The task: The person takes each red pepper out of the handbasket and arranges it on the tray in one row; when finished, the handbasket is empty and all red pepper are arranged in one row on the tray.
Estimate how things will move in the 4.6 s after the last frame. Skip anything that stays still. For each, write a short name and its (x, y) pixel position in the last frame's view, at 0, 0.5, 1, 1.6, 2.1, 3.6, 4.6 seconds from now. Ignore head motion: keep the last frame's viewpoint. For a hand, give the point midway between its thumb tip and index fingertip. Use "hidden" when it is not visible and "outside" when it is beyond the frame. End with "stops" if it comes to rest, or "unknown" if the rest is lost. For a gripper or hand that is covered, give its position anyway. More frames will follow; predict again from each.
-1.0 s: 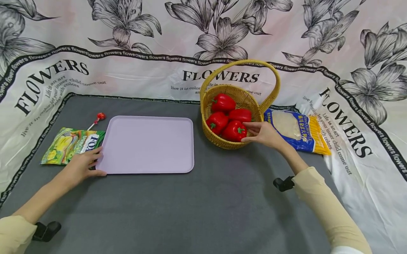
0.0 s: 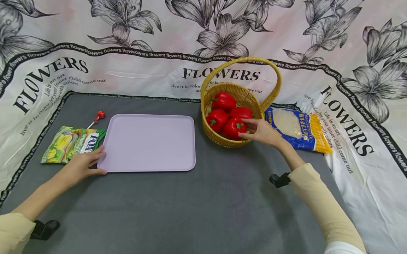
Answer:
right hand: (242, 128) (241, 127) (239, 125) (237, 126) (238, 125) (233, 127) (239, 118)

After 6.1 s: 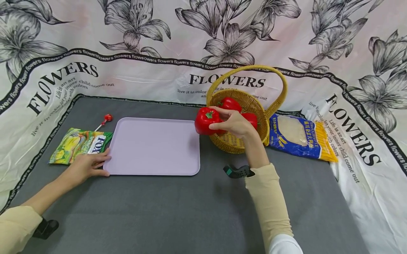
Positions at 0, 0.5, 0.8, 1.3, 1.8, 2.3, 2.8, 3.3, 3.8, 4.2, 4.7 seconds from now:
red bell pepper: (207, 121) (191, 121) (185, 123) (178, 122) (166, 120) (153, 119) (147, 121) (136, 118) (128, 118) stops
right hand: (213, 116) (197, 116) (191, 117) (182, 117) (171, 116) (159, 115) (153, 116) (143, 113) (134, 112) stops

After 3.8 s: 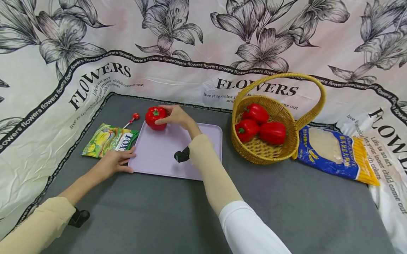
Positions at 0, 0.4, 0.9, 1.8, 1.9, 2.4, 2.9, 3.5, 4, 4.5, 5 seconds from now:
red bell pepper: (156, 119) (155, 119) (153, 117) (146, 117) (146, 118) (146, 117) (145, 118) (148, 122) stops
right hand: (161, 113) (161, 115) (160, 113) (157, 112) (156, 113) (156, 114) (155, 115) (166, 115) (174, 119) (181, 127) (210, 133)

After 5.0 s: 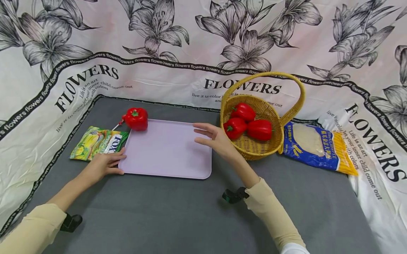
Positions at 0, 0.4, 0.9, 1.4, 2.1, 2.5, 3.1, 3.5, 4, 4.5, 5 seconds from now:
left hand: (130, 164) (130, 164) (129, 171) (129, 174) (127, 180) stops
right hand: (198, 132) (224, 129) (249, 127) (250, 127) (251, 128) (245, 127) (238, 125) (237, 125) (239, 125) (239, 125) (236, 127)

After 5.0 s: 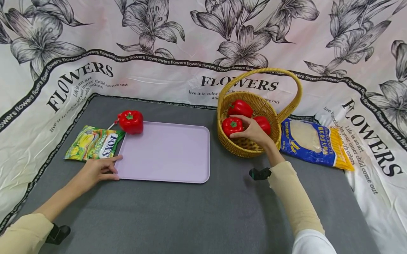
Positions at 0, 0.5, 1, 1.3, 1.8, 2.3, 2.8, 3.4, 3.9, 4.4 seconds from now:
red bell pepper: (232, 127) (233, 128) (239, 129) (240, 127) (238, 123) (230, 122) (215, 120) (197, 119) (185, 119) (173, 120)
right hand: (233, 125) (234, 127) (240, 126) (242, 123) (240, 120) (232, 117) (217, 115) (199, 114) (187, 114) (175, 116)

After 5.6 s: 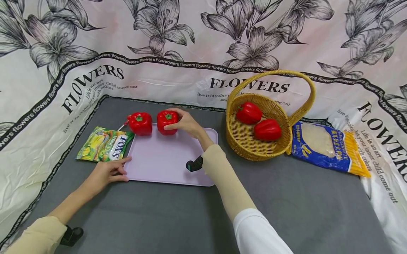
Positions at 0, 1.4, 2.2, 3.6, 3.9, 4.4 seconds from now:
right hand: (169, 118) (172, 120) (169, 119) (176, 116) (180, 116) (186, 116)

